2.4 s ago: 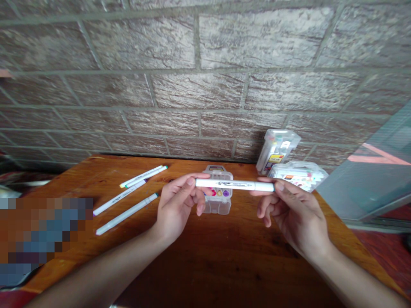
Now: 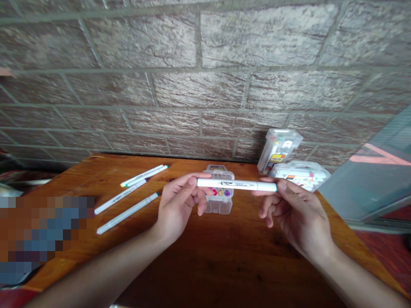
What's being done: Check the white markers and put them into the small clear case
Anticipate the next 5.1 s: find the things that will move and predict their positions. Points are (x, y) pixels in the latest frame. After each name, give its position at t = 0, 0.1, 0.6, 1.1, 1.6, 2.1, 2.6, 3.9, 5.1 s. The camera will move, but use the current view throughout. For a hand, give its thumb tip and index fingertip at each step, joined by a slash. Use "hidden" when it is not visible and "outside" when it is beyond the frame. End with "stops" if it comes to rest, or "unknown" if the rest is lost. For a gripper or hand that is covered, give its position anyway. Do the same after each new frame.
white marker with teal ends: (237, 185) (237, 185) (237, 185) (237, 184) (235, 185) (235, 189) (230, 193) (237, 231) (238, 236)
left hand: (199, 177)/(210, 175) (199, 177)/(210, 175) (199, 177)/(210, 175) (200, 176)/(210, 175) (203, 181)/(211, 176) (206, 181)/(210, 179) (208, 183)/(214, 180) (241, 241)/(243, 226) (241, 242)/(245, 230)
right hand: (276, 182)/(264, 182) (277, 182)/(264, 182) (278, 182)/(265, 182) (275, 181)/(261, 181) (269, 183)/(261, 188) (261, 185)/(255, 195) (245, 205)/(244, 198) (234, 228)/(227, 225) (234, 227)/(227, 225)

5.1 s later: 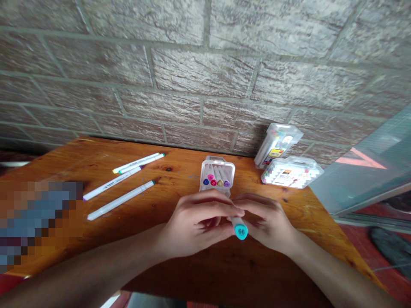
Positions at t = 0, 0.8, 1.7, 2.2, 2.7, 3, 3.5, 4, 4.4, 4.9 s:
white marker with teal ends: (238, 225) (231, 199) (250, 215) (243, 227) (242, 221) (246, 223) (240, 234) stops
left hand: (241, 231)/(246, 219) (224, 199)/(226, 194) (237, 223)/(239, 216) (239, 224)/(238, 221) (241, 226)/(236, 222) (240, 225)/(242, 220) (238, 224)/(236, 222) stops
right hand: (232, 217)/(226, 214) (245, 208)/(243, 199) (250, 222)/(259, 213) (241, 238)/(244, 228) (238, 231)/(238, 220) (243, 226)/(237, 217) (240, 234)/(233, 224) (241, 233)/(234, 224) (239, 235)/(234, 226) (237, 237)/(235, 223)

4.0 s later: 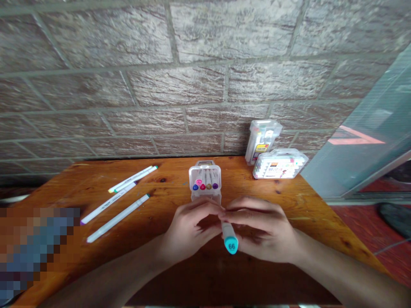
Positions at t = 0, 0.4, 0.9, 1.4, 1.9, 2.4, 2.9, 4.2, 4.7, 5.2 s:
white marker with teal ends: (228, 232) (228, 232) (229, 232) (233, 213) (238, 203) (236, 202) (230, 195) (239, 183) (206, 184) (205, 183)
left hand: (227, 223)/(225, 222) (228, 224)/(226, 222) (228, 225)/(225, 222) (229, 226)/(225, 222) (228, 222)/(226, 219) (223, 214)/(220, 207) (208, 202)/(209, 197) (176, 169)/(183, 165) (188, 178)/(195, 164) (189, 179)/(195, 164)
right hand: (228, 232)/(217, 224) (226, 233)/(219, 226) (226, 235)/(220, 223) (228, 222)/(229, 218) (237, 205)/(232, 190) (254, 189)/(250, 193) (256, 190)/(252, 188) (254, 189)/(258, 182) (208, 189)/(207, 183) (204, 188)/(204, 183)

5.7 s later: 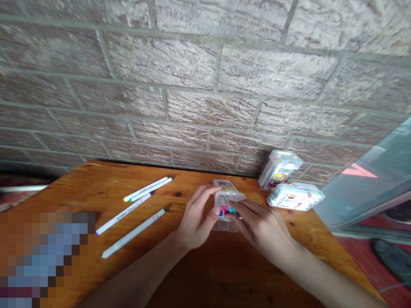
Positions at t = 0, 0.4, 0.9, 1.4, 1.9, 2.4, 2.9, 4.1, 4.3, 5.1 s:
white marker with purple ends: (125, 213) (125, 213) (125, 213) (125, 213) (140, 200) (152, 189) (257, 246) (244, 228) stops
left hand: (220, 207)/(224, 190) (219, 208)/(224, 190) (212, 201)/(220, 191) (192, 189)/(201, 186) (144, 198)/(143, 199) (155, 191)/(158, 187) (254, 250)/(251, 239) (216, 229)/(226, 218) (216, 226)/(226, 218) (224, 230)/(228, 222)
right hand: (230, 214)/(228, 206) (231, 215)/(229, 206) (232, 233)/(230, 236) (221, 258)/(228, 272) (220, 258)/(226, 267) (225, 258)/(233, 269) (270, 242)/(266, 250) (273, 224)/(262, 220) (276, 225)/(265, 220) (271, 227)/(265, 223)

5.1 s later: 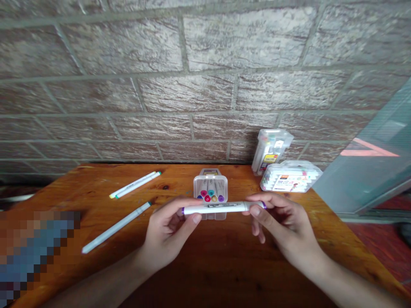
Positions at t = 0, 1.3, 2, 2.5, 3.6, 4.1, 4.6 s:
white marker with purple ends: (223, 208) (219, 210) (220, 213) (221, 215) stops
left hand: (200, 214)/(203, 205) (200, 214)/(202, 204) (199, 212)/(200, 209) (203, 217)/(202, 214) (207, 218)/(203, 213) (207, 218)/(202, 215) (207, 218)/(203, 217)
right hand: (250, 206)/(245, 203) (248, 209)/(245, 204) (244, 219)/(244, 209) (243, 216)/(243, 210) (241, 218)/(243, 211) (241, 216)/(245, 213) (242, 220)/(244, 216)

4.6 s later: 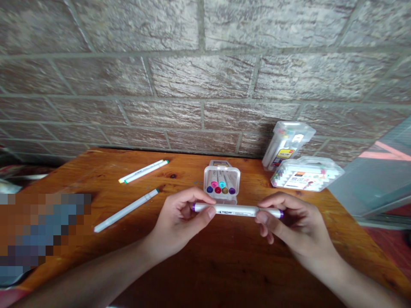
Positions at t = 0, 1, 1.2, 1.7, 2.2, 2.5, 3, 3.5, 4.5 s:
white marker with purple ends: (236, 210) (237, 207) (237, 207) (237, 208) (236, 205) (236, 202) (236, 200) stops
left hand: (219, 209)/(214, 208) (217, 206)/(217, 203) (217, 206)/(217, 203) (217, 209)/(217, 205) (211, 200)/(216, 199) (206, 197)/(214, 193) (202, 194)/(212, 192) (199, 192)/(213, 188) (194, 190)/(212, 187)
right hand: (256, 215)/(258, 211) (259, 209)/(259, 207) (258, 210)/(258, 207) (258, 210)/(260, 208) (264, 206)/(259, 202) (266, 204)/(263, 201) (270, 199)/(262, 195) (277, 197)/(264, 193) (279, 193)/(265, 189)

